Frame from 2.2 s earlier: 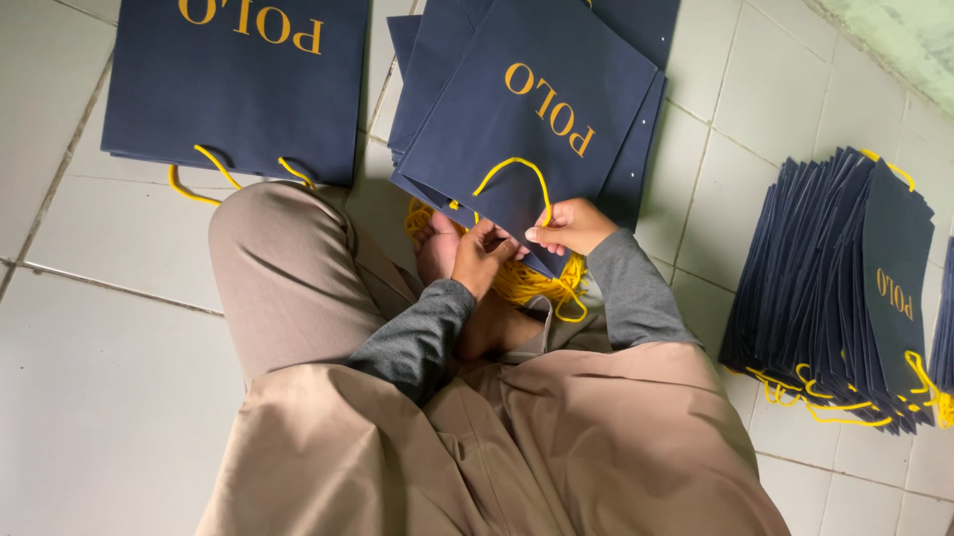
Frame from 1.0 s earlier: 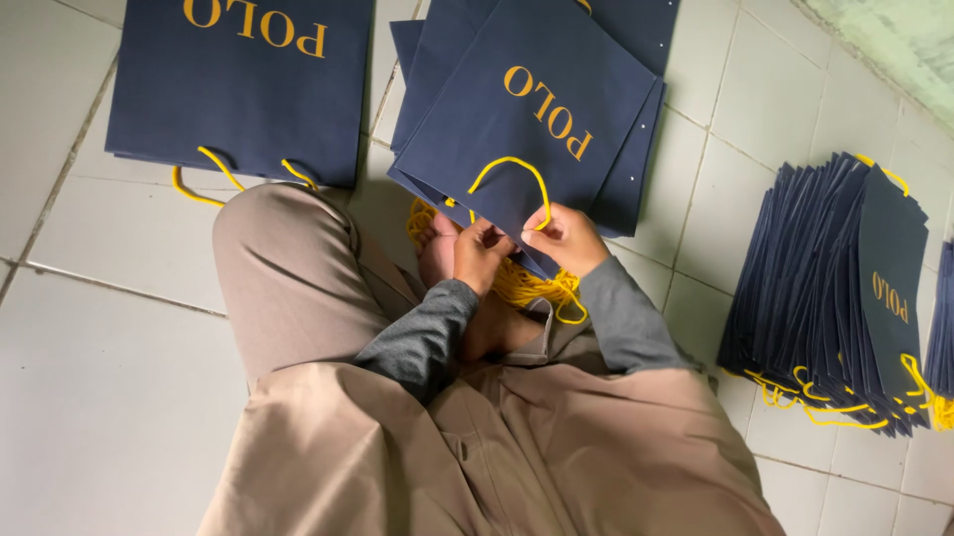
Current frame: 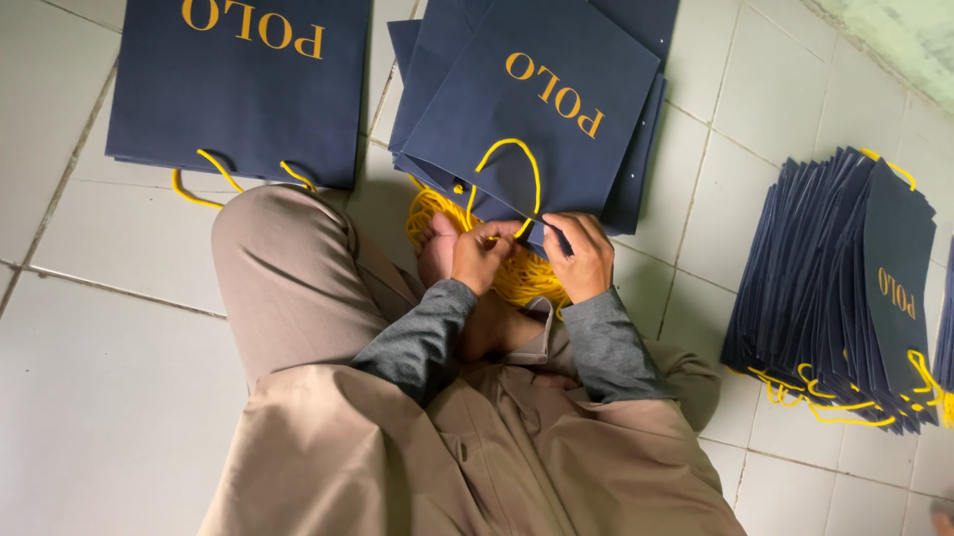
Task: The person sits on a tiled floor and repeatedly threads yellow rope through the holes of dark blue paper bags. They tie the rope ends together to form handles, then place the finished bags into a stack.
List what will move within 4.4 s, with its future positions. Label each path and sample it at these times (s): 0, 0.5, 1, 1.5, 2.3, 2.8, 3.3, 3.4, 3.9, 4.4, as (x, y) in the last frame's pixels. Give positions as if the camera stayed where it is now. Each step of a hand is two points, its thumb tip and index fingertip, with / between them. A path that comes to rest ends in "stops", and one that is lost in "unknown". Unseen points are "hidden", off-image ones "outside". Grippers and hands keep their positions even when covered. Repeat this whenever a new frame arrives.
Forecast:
yellow rope handle: (513, 141) (509, 198) (512, 199) (511, 197) (508, 199) (503, 202) (504, 202) stops
left hand: (517, 238)/(525, 228) (526, 279)/(535, 268) (526, 270)/(530, 261) (516, 243)/(515, 236) (512, 241)/(516, 230) (522, 239)/(517, 230) (504, 229)/(505, 227) stops
right hand: (550, 223)/(544, 215) (545, 247)/(537, 227) (535, 262)/(530, 257) (541, 242)/(534, 235) (522, 231)/(523, 223) (527, 233)/(525, 227) (524, 238)/(525, 229) (527, 235)/(524, 226) (547, 238)/(523, 228) (520, 240)/(519, 232)

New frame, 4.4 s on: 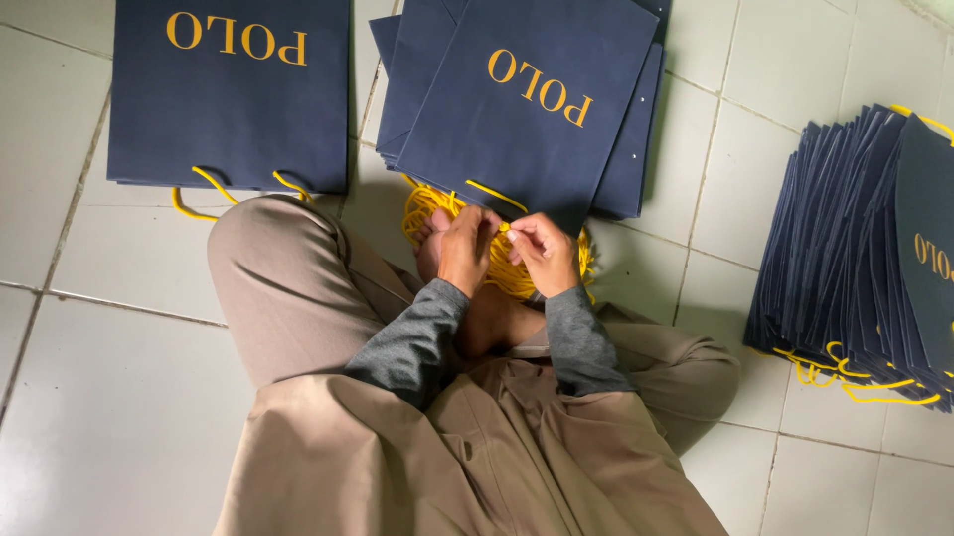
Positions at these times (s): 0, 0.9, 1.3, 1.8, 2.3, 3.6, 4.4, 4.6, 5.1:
left hand: (496, 224)/(497, 222) (516, 240)/(509, 224) (503, 240)/(501, 230) (513, 246)/(504, 230) (507, 234)/(506, 229) (513, 237)/(511, 232) (510, 239)/(507, 234) stops
right hand: (512, 234)/(511, 226) (519, 226)/(515, 221) (519, 216)/(517, 218) (520, 224)/(518, 219) (513, 233)/(510, 223) (515, 242)/(515, 228) stops

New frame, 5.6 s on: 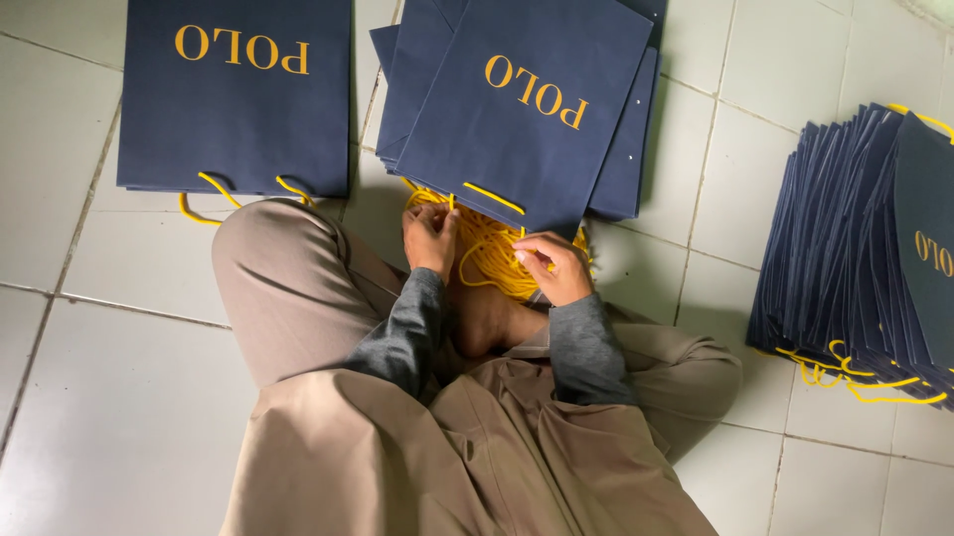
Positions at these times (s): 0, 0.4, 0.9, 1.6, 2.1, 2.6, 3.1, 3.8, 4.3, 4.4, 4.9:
yellow rope handle: (496, 198) (501, 204) (496, 199) (491, 200) (471, 195) (455, 199) (459, 206) (455, 211) (449, 210) (450, 210) (457, 214)
left hand: (457, 213)/(449, 211) (470, 214)/(469, 216) (460, 202)/(463, 198) (465, 209)/(466, 205) (466, 218)/(465, 209) (455, 215)/(460, 205) (446, 206)/(444, 206) (449, 209)/(446, 205) (444, 209)/(440, 208) (445, 208)/(443, 208) (452, 214)/(442, 200)
right hand: (519, 252)/(512, 245) (481, 254)/(491, 225) (497, 256)/(500, 247) (469, 274)/(481, 255) (480, 212)/(472, 200) (462, 201)/(457, 195) (468, 206)/(466, 199) (463, 220)/(461, 197) (483, 207)/(456, 204) (486, 207)/(458, 203) (467, 218)/(464, 208)

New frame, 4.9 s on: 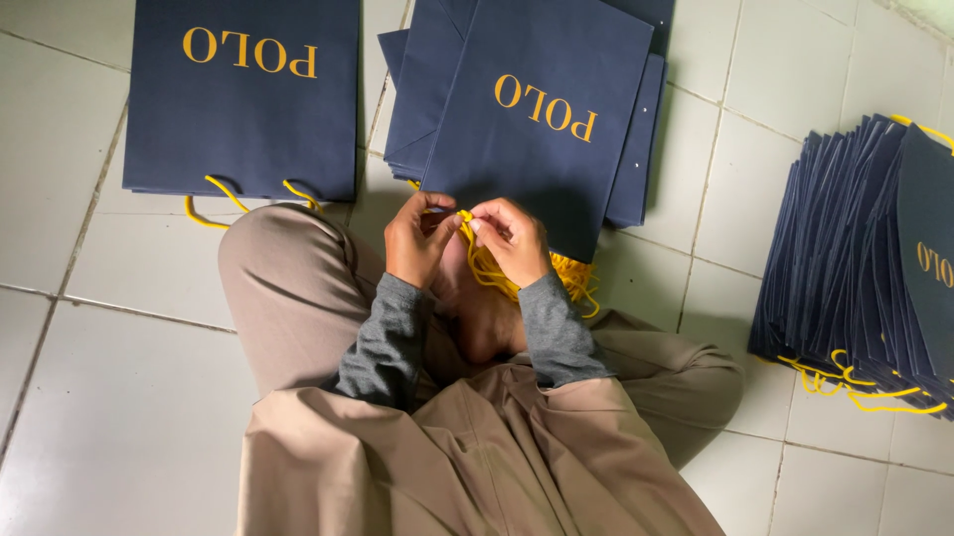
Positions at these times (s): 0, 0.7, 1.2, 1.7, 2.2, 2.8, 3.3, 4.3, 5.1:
navy POLO paper bag: (535, 116) (535, 116) (535, 116) (535, 116) (535, 116) (538, 119) (534, 120) (540, 117) (560, 111)
yellow rope handle: (465, 217) (461, 217) (468, 220) (481, 220) (469, 226) (490, 216) (490, 217) (553, 182) (542, 183)
left hand: (460, 218)/(449, 204) (449, 210)/(454, 209) (482, 233)/(465, 202) (475, 231)/(470, 225) (478, 230)/(474, 225) (476, 249)/(470, 247) (476, 247)/(471, 203) (504, 248)/(520, 236) (429, 206)/(410, 202)
right hand: (474, 222)/(472, 212) (476, 220)/(468, 212) (485, 220)/(475, 208) (488, 207)/(486, 207) (485, 223)/(479, 214) (489, 228)/(485, 229) (498, 216)/(498, 213) (568, 212)/(564, 211) (525, 239)/(559, 198)

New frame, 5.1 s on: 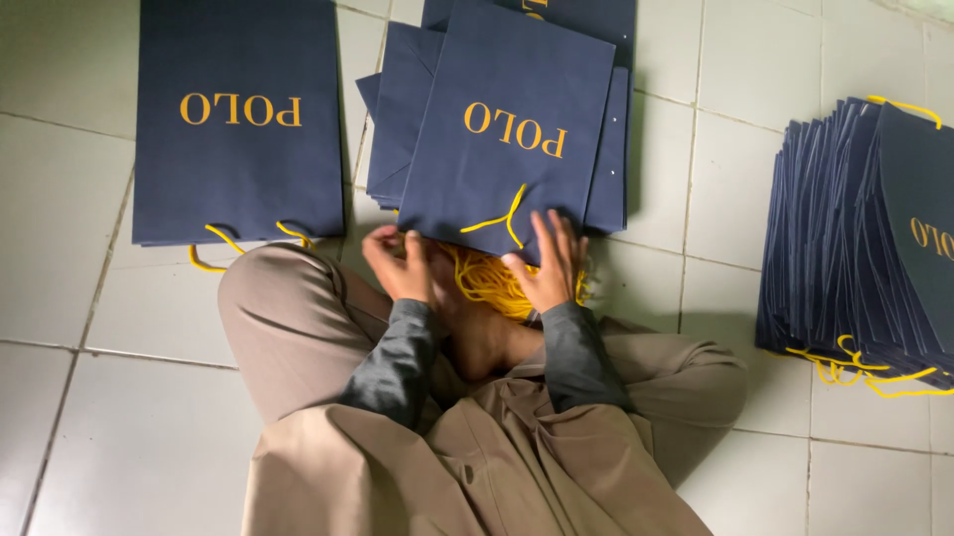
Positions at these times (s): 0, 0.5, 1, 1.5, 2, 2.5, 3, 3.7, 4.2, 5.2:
navy POLO paper bag: (508, 134) (489, 159) (565, 156) (651, 160) (696, 197) stops
yellow rope handle: (516, 201) (537, 195) (626, 178) (701, 208) (726, 253) stops
navy POLO paper bag: (400, 116) (400, 116) (400, 116) (400, 116) (400, 116) (400, 116) (400, 116) (400, 116) (514, 120) (529, 132)
yellow rope handle: hidden hidden hidden hidden hidden (550, 242) (543, 248) (520, 264) (515, 277) (438, 271)
left hand: (412, 233)/(392, 231) (431, 270)/(417, 239) (529, 257)/(511, 227) (551, 271)/(558, 253) (471, 260)/(479, 247) (489, 248)/(485, 247) (481, 235)/(483, 225) (516, 263)/(517, 259) (525, 280)/(530, 265) (419, 207)/(401, 203)
right hand: (506, 255)/(534, 214) (565, 243)/(587, 237) (640, 239)/(632, 254) (664, 233)/(689, 260) (522, 246)/(522, 233) (622, 254)/(622, 244) (613, 271)/(615, 261) (534, 264)/(530, 255) (592, 235)/(614, 201) (561, 253)/(571, 235)

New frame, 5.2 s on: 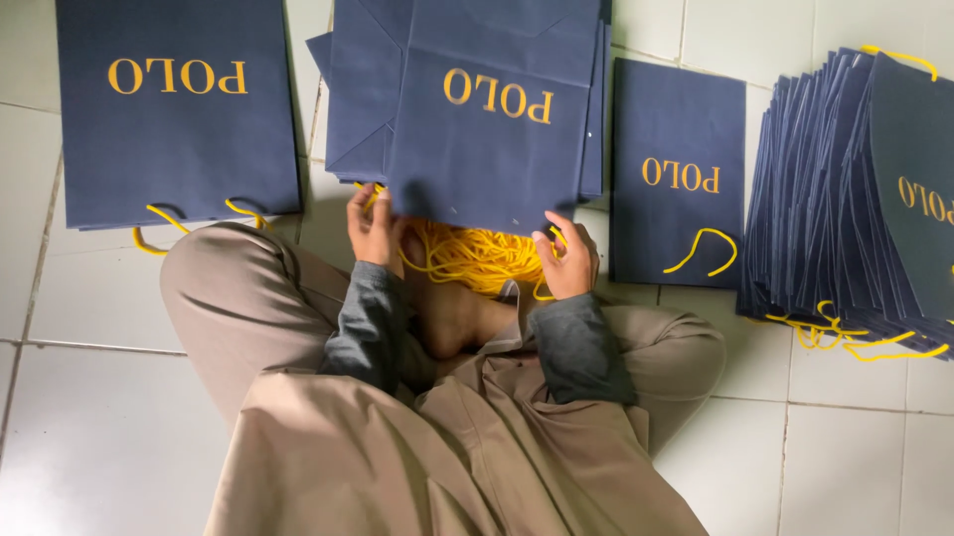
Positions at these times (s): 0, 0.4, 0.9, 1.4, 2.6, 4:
navy POLO paper bag: (492, 107) (490, 98) (492, 98) (493, 108) (484, 119) (477, 120)
yellow rope handle: (410, 256) (438, 255) (465, 289) stops
left hand: (385, 189)/(368, 185) (432, 214)/(428, 212) (454, 226)/(457, 217) (432, 217)/(431, 207) (457, 226)/(459, 226) (450, 223)/(451, 220)
right hand: (536, 235)/(545, 215) (508, 235)/(513, 212) (507, 231)/(510, 212) (517, 239)/(518, 226) (454, 216)/(449, 213) (452, 208)/(450, 211)

